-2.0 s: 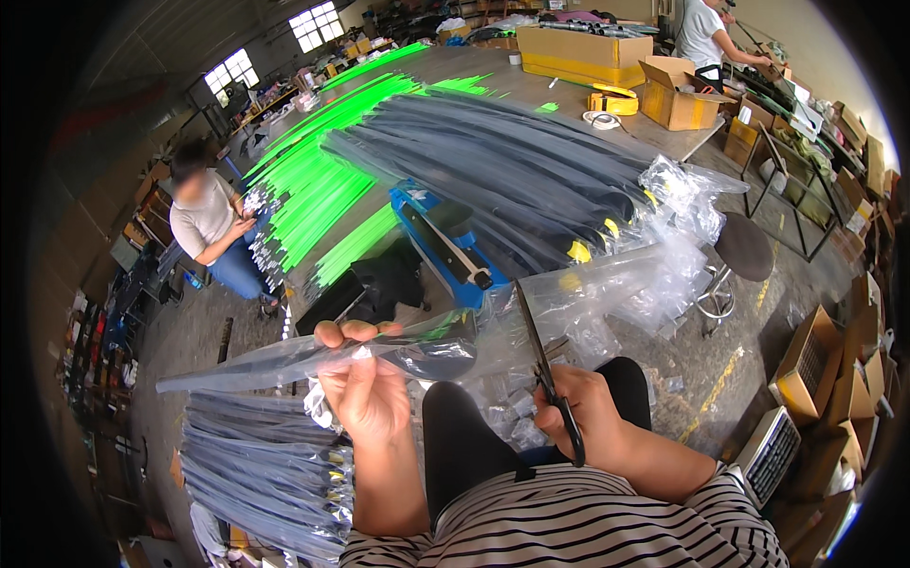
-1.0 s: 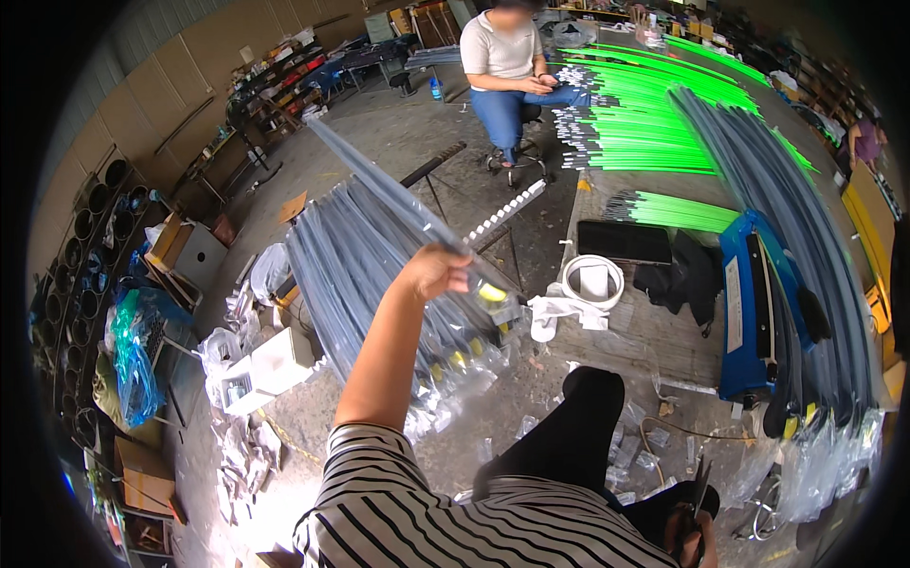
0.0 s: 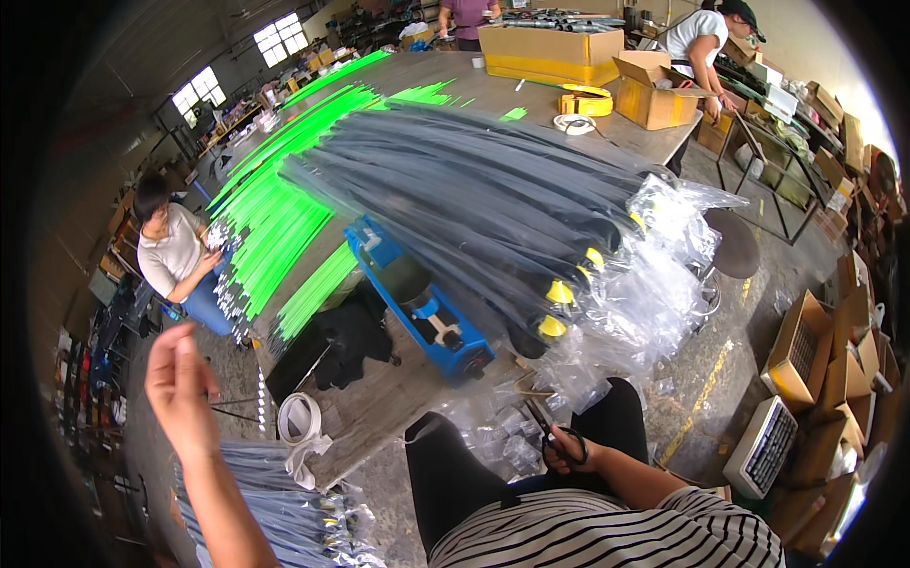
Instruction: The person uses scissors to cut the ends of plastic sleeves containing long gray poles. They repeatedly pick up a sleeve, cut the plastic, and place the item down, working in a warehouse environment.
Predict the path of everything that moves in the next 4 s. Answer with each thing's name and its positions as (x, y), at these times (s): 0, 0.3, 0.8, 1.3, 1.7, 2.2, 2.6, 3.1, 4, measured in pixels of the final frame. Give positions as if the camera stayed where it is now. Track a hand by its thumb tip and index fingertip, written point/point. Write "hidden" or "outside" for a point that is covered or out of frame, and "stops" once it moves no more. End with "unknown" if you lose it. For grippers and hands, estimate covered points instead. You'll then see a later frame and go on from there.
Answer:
black-handled scissors: (552, 433) (553, 432) (576, 439) (572, 436) (574, 431) (570, 458) (568, 439) (548, 445) (553, 439)
gray pole in plastic sleeve: (415, 241) (415, 241) (451, 275) (438, 262) (436, 263) (332, 273) (275, 427) (285, 447) (297, 455)
left hand: (194, 351)/(200, 343) (551, 308)/(542, 298) (584, 403)/(598, 393) (556, 309)/(561, 326) (597, 310)/(591, 302) (614, 350)/(570, 312) (431, 389)/(391, 359) (422, 419)/(397, 395) (427, 439)/(396, 416)
right hand: (553, 425)/(557, 455) (556, 425)/(559, 456) (575, 426)/(575, 457) (571, 427)/(574, 457) (574, 430)/(575, 456) (570, 472)/(575, 481) (554, 481)/(553, 446) (527, 487)/(538, 456) (525, 476)/(557, 454)

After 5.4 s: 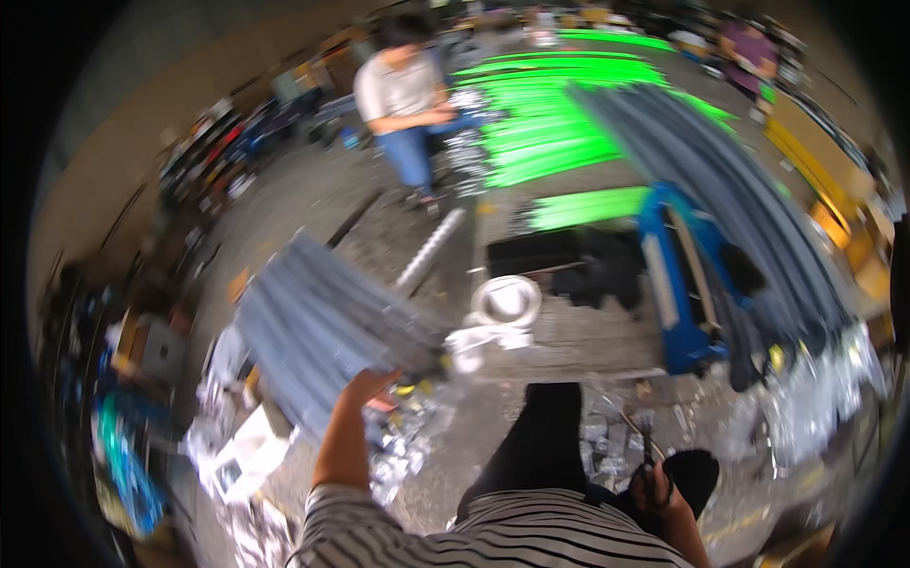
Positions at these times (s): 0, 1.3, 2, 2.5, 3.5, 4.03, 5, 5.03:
black-handled scissors: (648, 461) (655, 471) (654, 471) (652, 492) (829, 475) (680, 480) (702, 467) (701, 467)
gray pole in plastic sleeve: hidden (833, 261) (787, 313) (838, 364) (600, 337) (603, 372) (613, 399) (613, 398)
left hand: (397, 371)/(389, 384) (830, 295)/(836, 293) (798, 414)/(771, 423) (813, 468)/(821, 454) (715, 363)/(718, 328) (694, 375)/(698, 340) (692, 411)/(692, 375) (692, 411)/(692, 374)
right hand: (660, 462)/(641, 492) (662, 456)/(640, 483) (663, 457)/(641, 482) (637, 499)/(636, 517) (792, 460)/(790, 474) (662, 510)/(661, 485) (678, 504)/(673, 487) (677, 503)/(674, 487)

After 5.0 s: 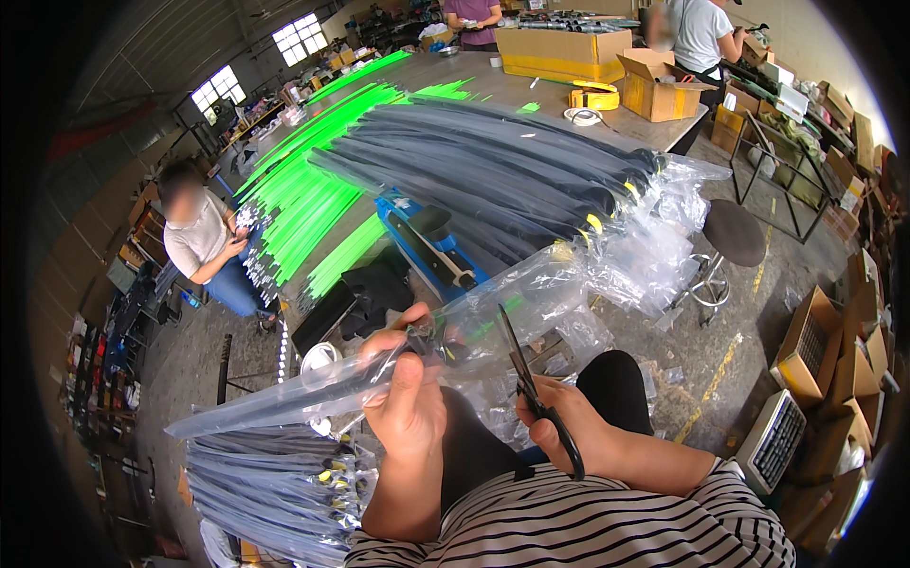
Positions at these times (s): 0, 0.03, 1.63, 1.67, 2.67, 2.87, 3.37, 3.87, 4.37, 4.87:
black-handled scissors: (530, 389) (530, 389) (578, 390) (576, 390) (639, 383) (654, 389) (671, 408) (618, 419) (620, 386) (622, 382)
gray pole in plastic sleeve: (320, 390) (320, 390) (224, 448) (229, 446) hidden hidden hidden hidden hidden hidden
gray pole in plastic sleeve: hidden hidden hidden hidden (457, 198) (462, 202) (512, 232) (510, 232) (505, 229) (504, 227)
left hand: (406, 364)/(397, 336) (406, 363)/(397, 336) (294, 432)/(299, 430) (298, 439)/(303, 438) (586, 291)/(591, 301) (590, 283)/(592, 290) (642, 340)/(648, 333) (630, 332)/(627, 336) stops
right hand: (515, 434)/(530, 418) (514, 433)/(530, 418) (583, 389)/(580, 406) (581, 389)/(578, 404) (649, 403)/(620, 409) (664, 408)/(633, 415) (675, 423)/(644, 428) (610, 422)/(593, 437) (614, 381)/(596, 403) (617, 381)/(599, 409)

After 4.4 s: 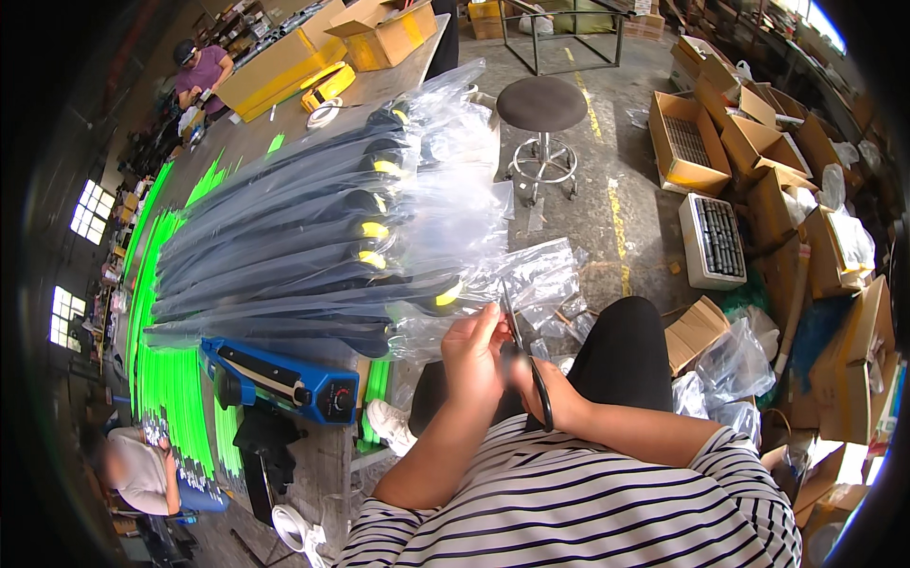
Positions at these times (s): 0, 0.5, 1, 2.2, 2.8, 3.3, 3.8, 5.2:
black-handled scissors: (523, 355) (521, 352) (517, 341) (517, 327) (558, 253) (627, 203) (635, 346) (569, 310)
gray pole in plastic sleeve: (301, 307) (301, 304) (300, 304) (297, 305) (284, 316) (298, 311) stops
gray pole in plastic sleeve: hidden (266, 277) (266, 277) (266, 277) (266, 277) (297, 283) (342, 276) (345, 272)
left hand: (490, 308)/(492, 314) (493, 308)/(493, 316) (493, 310)/(492, 319) (491, 308)/(491, 314) (493, 298)/(477, 308) (509, 293)/(516, 279) (540, 253)/(540, 251) (556, 259)/(552, 258)
right hand: (511, 361)/(515, 382) (513, 361)/(522, 387) (508, 350)/(521, 382) (510, 338)/(522, 374) (530, 274)/(535, 292) (597, 231)/(611, 242) (628, 336)/(617, 345) (561, 319)/(565, 348)

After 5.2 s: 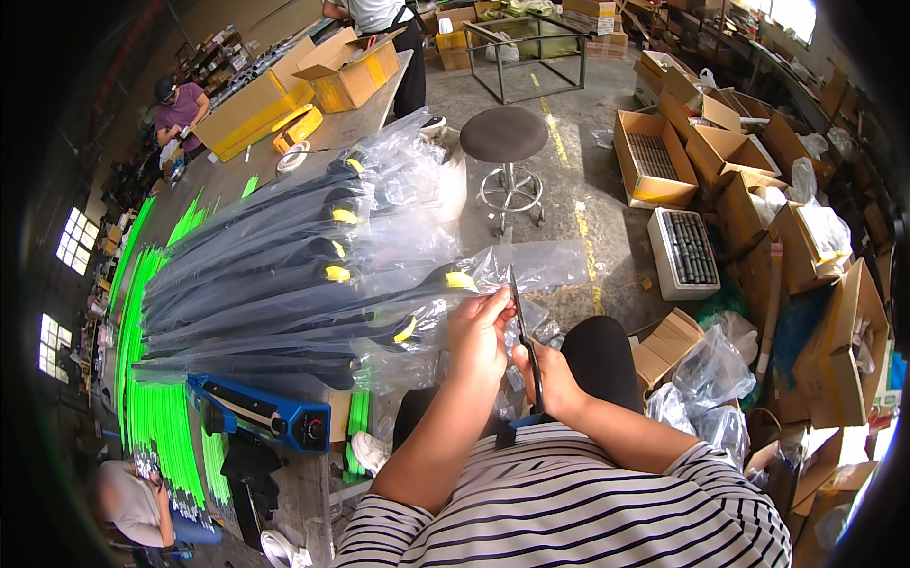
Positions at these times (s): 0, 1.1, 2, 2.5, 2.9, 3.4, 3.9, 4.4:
black-handled scissors: (523, 338) (520, 314) (556, 316) (520, 344) (537, 338) (576, 384) (539, 407) (519, 396)
gray pole in plastic sleeve: (247, 366) (247, 366) (247, 366) (247, 366) (279, 374) (305, 364) stops
left hand: (505, 291)/(502, 290) (504, 294)/(499, 295) (493, 354)/(496, 356) (403, 380)/(400, 384) (476, 379)/(480, 376) (483, 350)/(489, 350) stops
right hand: (515, 347)/(523, 374) (511, 322)/(524, 349) (537, 327)/(546, 355) (493, 368)/(497, 368) (502, 363)/(521, 368) (565, 394)/(576, 408) (532, 420)/(546, 431) (513, 404)/(514, 428)

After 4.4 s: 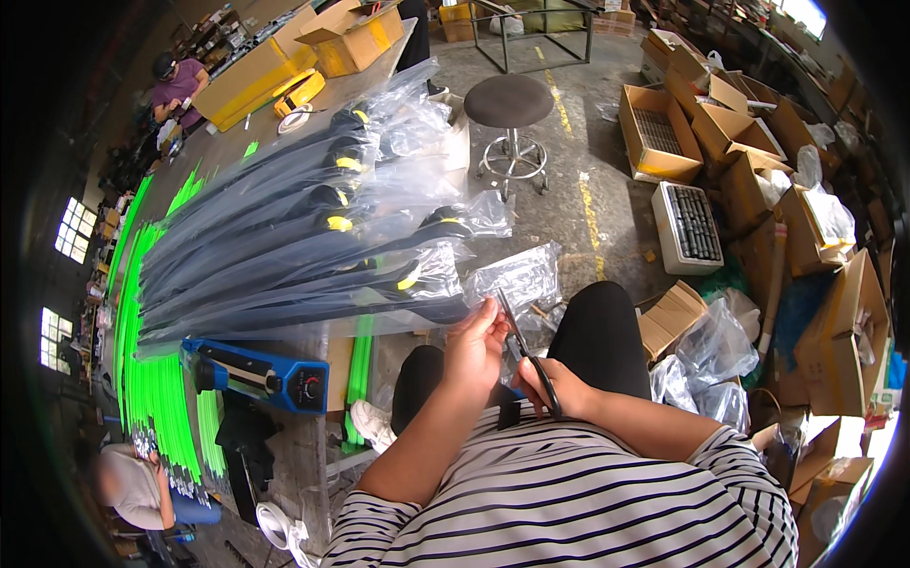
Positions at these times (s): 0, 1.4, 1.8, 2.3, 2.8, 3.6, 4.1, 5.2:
black-handled scissors: (526, 355) (521, 345) (520, 340) (520, 335) (528, 321) (532, 330) (550, 318) (410, 224)
gray pole in plastic sleeve: (277, 302) (277, 302) (277, 302) (277, 302) (277, 302) (277, 302) (250, 307) (238, 320)
gray pole in plastic sleeve: (303, 324) (304, 322) (303, 323) (304, 322) (304, 321) (236, 332) stops
left hand: (491, 303)/(491, 302) (497, 308)/(496, 308) (497, 312)/(497, 311) (495, 311)/(497, 317) (495, 313)/(498, 314) (390, 352)/(391, 351) (398, 286)/(397, 264) (368, 329)/(365, 332)
right hand: (520, 362)/(519, 390) (510, 353)/(529, 385) (509, 348)/(532, 379) (509, 343)/(532, 379) (518, 327)/(532, 367) (524, 344)/(546, 361) (538, 332)/(556, 350) (418, 271)/(424, 251)

